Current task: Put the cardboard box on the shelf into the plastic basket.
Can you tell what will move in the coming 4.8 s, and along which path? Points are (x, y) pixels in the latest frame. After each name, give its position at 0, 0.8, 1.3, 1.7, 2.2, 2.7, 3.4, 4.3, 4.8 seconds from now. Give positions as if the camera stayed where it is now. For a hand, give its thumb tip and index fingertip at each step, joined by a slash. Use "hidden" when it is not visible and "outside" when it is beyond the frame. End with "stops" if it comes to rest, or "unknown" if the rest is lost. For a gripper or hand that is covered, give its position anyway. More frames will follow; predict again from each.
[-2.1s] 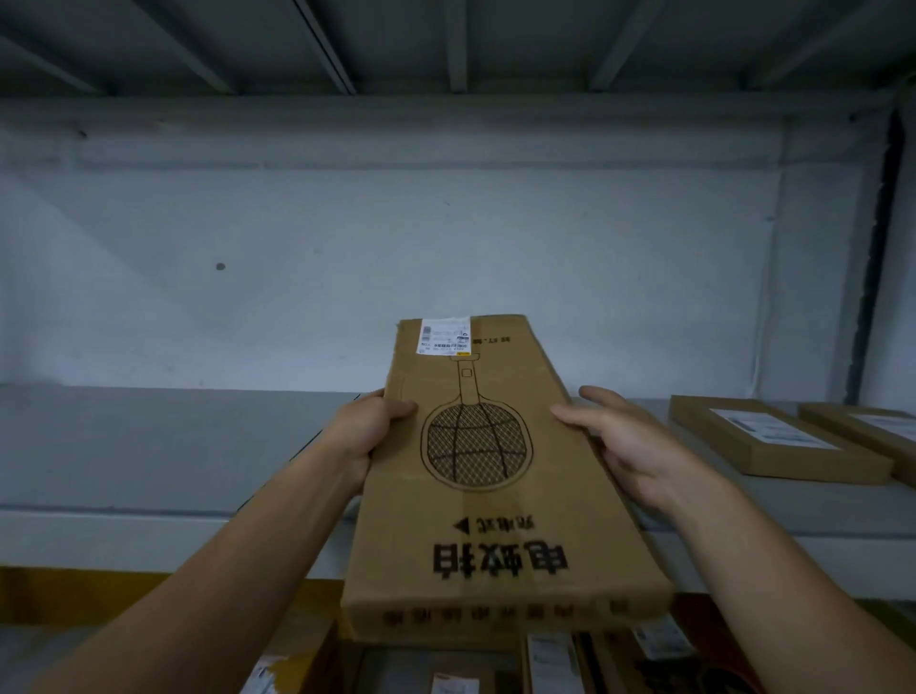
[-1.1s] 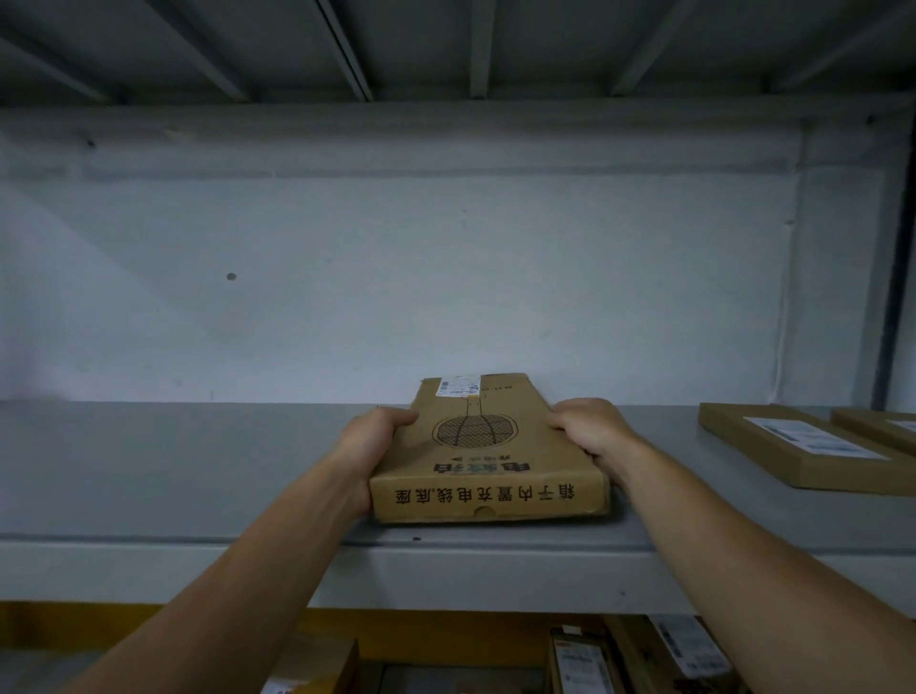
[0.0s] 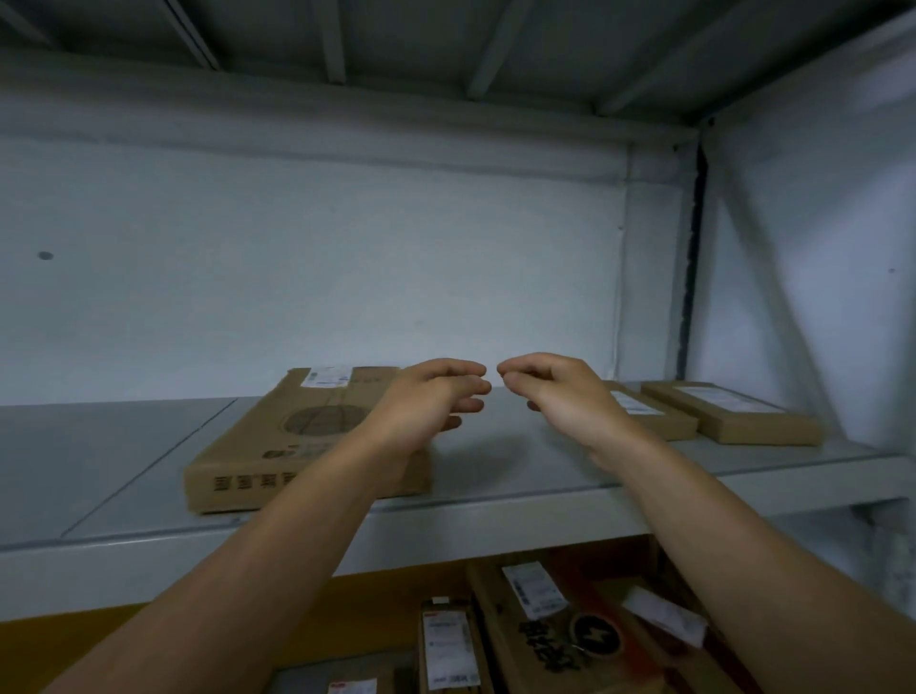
small flat cardboard box with white label: (644, 412) (622, 410) (600, 410) (549, 396) (541, 362) (539, 347) (536, 344) (507, 385) (498, 407)
left hand: (484, 378)/(491, 368) (613, 397)/(600, 402) (588, 399)/(594, 412) (531, 406)/(546, 394) (520, 407)/(515, 357) (518, 413)/(506, 363) (511, 409)/(508, 361) (525, 391)/(505, 369) (516, 423)/(487, 398)
right hand: (504, 372)/(491, 365) (657, 384)/(650, 389) (635, 389)/(623, 394) (590, 390)/(586, 374) (592, 387)/(596, 359) (596, 381)/(604, 352) (596, 382)/(604, 352) (539, 403)/(534, 380) (538, 431)/(531, 404)

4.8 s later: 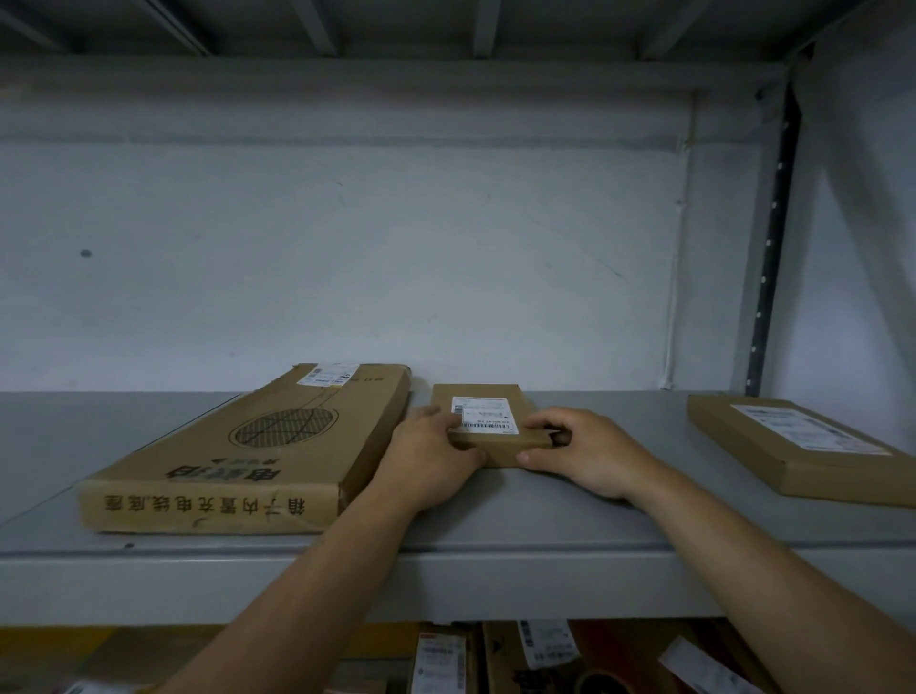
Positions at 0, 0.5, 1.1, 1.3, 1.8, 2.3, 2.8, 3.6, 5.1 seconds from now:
small flat cardboard box with white label: (487, 421) (467, 425) (467, 425) (467, 425) (467, 425) (467, 425) (467, 425) (467, 425) hidden
small cardboard box with red-bordered sticker: (809, 445) (809, 445) (809, 445) (804, 446) (711, 412) (692, 362) (708, 352) (819, 447) hidden
left hand: (487, 447)/(463, 412) (579, 417)/(594, 416) (779, 416)/(745, 409) (795, 423)/(777, 445) (731, 430)/(668, 389) (695, 467)/(645, 362) (727, 463)/(651, 347) (720, 458)/(722, 395) unknown
right hand: (516, 458)/(517, 422) (605, 415)/(599, 391) (852, 401)/(844, 398) (857, 404)/(833, 413) (794, 428)/(763, 391) (761, 470)/(782, 353) (767, 466)/(798, 349) outside unknown

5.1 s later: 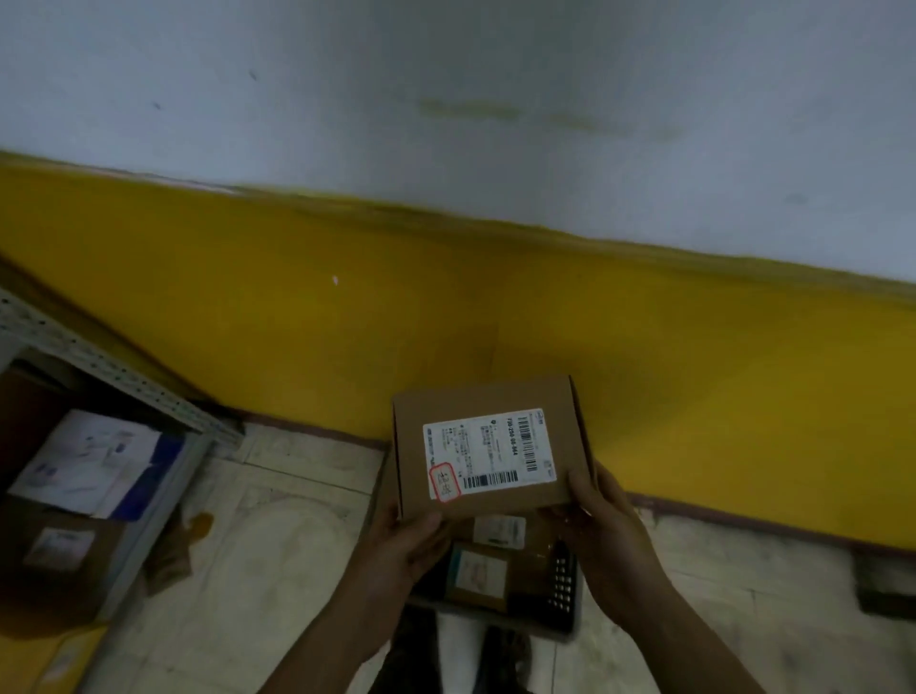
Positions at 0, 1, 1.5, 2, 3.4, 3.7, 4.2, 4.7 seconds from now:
small cardboard box with red-bordered sticker: (491, 446) (515, 525) (502, 501) (500, 499) (429, 523) hidden hidden hidden
left hand: (442, 515)/(434, 481) (492, 541)/(490, 542) (485, 519)/(481, 527) (484, 517)/(485, 513) (290, 563)/(301, 549) (88, 647)/(106, 618) outside outside
right hand: (569, 473)/(564, 447) (544, 558)/(538, 555) (525, 525)/(529, 522) (518, 528)/(519, 524) (362, 539)/(357, 541) (187, 577)/(186, 579) outside outside

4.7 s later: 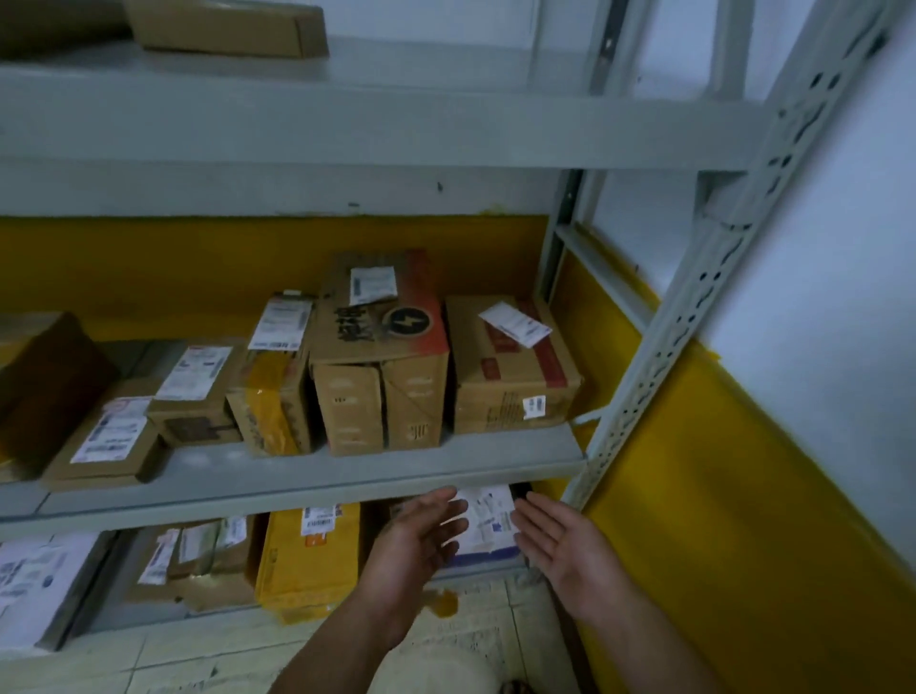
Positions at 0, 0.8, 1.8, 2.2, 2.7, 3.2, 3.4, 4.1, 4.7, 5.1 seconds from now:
cardboard box with red stripe and diagonal label: (510, 358) (504, 353) (509, 389) (519, 388) (529, 357) (531, 357) (534, 362) (520, 351) (520, 324) (524, 323)
left hand: (447, 502)/(460, 492) (498, 347)/(455, 338) (479, 385)/(463, 387) (491, 407)/(470, 387) (493, 411)/(466, 371) (493, 411)/(468, 371) (495, 390)/(470, 364) (481, 363)/(458, 352) (485, 336)/(462, 328) (498, 339)/(479, 317)
right hand: (539, 500)/(523, 496) (563, 345)/(579, 343) (564, 386)/(569, 380) (579, 414)/(586, 386) (597, 403)/(614, 371) (599, 407)/(613, 375) (594, 400)/(608, 379) (565, 368)/(583, 358) (561, 340)/(578, 333) (543, 333)/(549, 310)

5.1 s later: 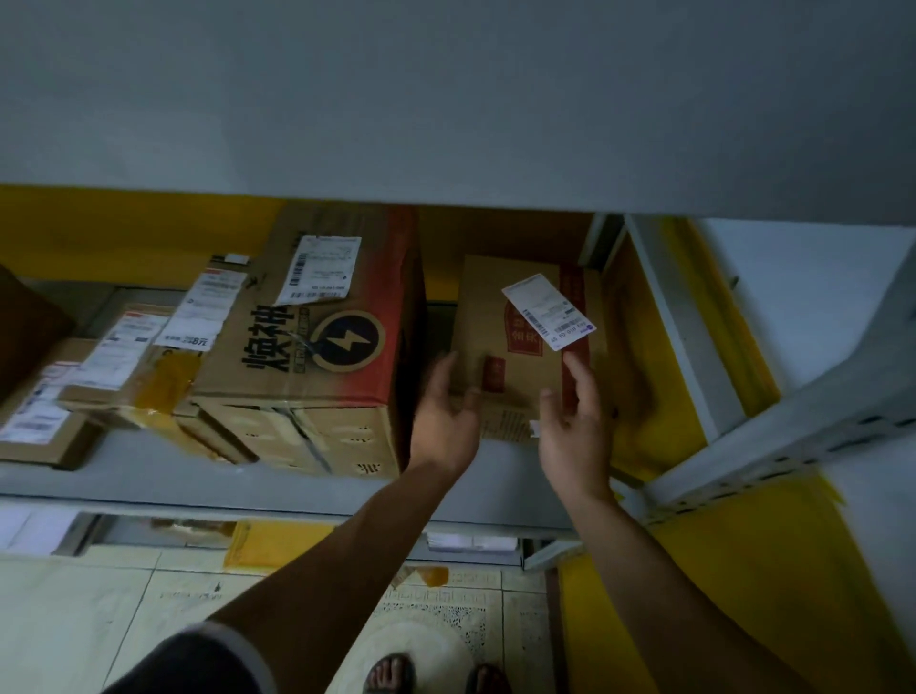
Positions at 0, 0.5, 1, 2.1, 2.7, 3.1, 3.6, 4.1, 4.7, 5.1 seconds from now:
large cardboard box with lightning logo: (318, 336) (318, 336) (316, 339) (326, 371) (293, 427) (279, 452) (296, 433) (341, 377) (365, 353) (352, 345)
left hand: (475, 387)/(456, 345) (397, 381)/(411, 349) (211, 332)/(201, 293) (219, 306)/(254, 317) (153, 419)/(143, 356) (93, 467)/(92, 387) (147, 423)/(153, 354) (250, 343)/(254, 302) (289, 280)/(287, 261) (267, 291)/(265, 274)
right hand: (545, 388)/(564, 348) (406, 382)/(423, 356) (349, 363)/(388, 348) (385, 322)/(357, 353) (346, 409)/(380, 383) (366, 465)/(381, 407) (342, 417)/(380, 385) (383, 334)/(403, 318) (405, 291)/(426, 277) (395, 290)/(419, 269)

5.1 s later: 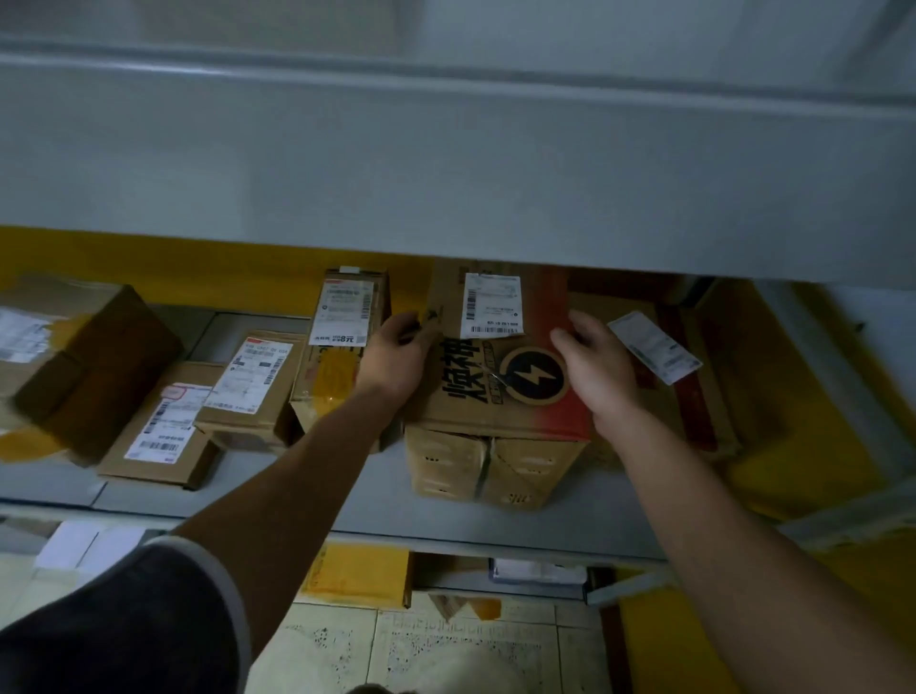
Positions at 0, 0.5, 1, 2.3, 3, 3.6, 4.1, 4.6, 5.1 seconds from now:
narrow cardboard box with yellow tape: (338, 348) (338, 348) (316, 361) (328, 404) (308, 414) (274, 425) (285, 434) (328, 432) (348, 389)
left hand: (432, 323)/(418, 307) (343, 369)/(349, 355) (282, 365)/(286, 345) (265, 368)/(292, 374) (238, 390)/(250, 367) (189, 409)/(212, 377) (202, 407)/(244, 388) (300, 416)/(300, 385) (320, 365)/(319, 346)
right hand: (556, 325)/(567, 305) (431, 343)/(425, 319) (314, 344)/(330, 311) (360, 379)/(375, 395) (344, 409)/(343, 387) (303, 431)/(302, 391) (324, 424)/(318, 404) (336, 414)/(354, 396) (356, 369)/(377, 356)

